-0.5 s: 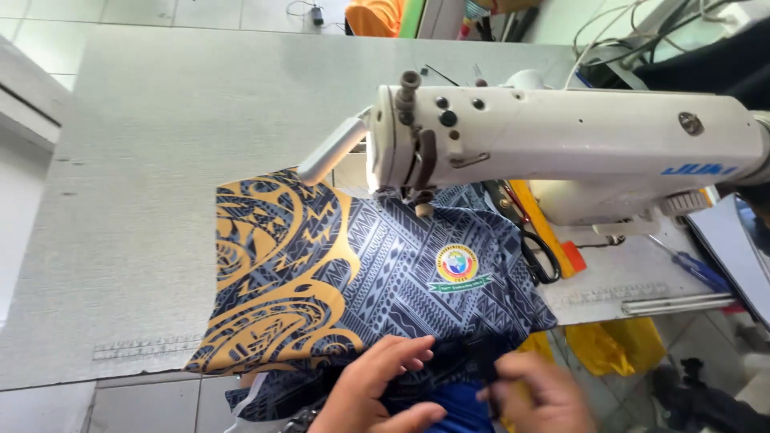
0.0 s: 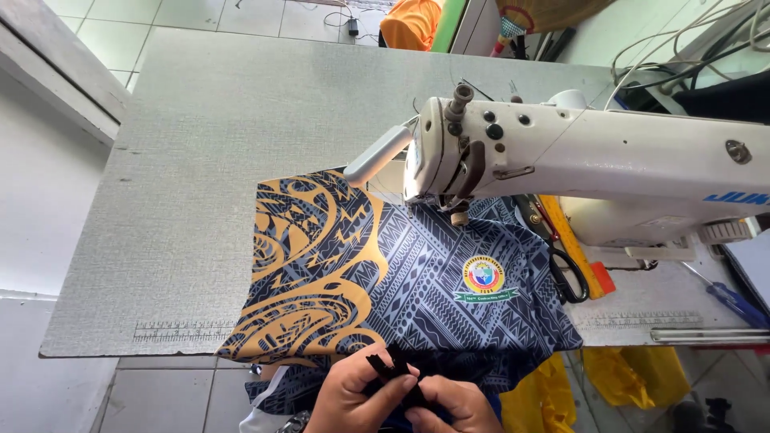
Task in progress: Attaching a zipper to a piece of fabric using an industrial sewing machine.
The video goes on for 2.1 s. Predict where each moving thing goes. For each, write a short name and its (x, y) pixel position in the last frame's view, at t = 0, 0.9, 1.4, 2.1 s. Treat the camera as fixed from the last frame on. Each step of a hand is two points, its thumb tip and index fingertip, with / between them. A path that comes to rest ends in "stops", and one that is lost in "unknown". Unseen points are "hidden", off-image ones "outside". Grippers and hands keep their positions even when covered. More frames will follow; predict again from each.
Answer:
black zipper: (405, 385) (400, 374) (395, 379) (403, 368)
left hand: (411, 377)/(398, 385) (401, 355)/(384, 371) (392, 354)/(381, 362) (395, 365)/(393, 342)
right hand: (410, 413)/(409, 407) (414, 407)/(415, 410) (403, 414)/(428, 424) (418, 380)/(418, 376)

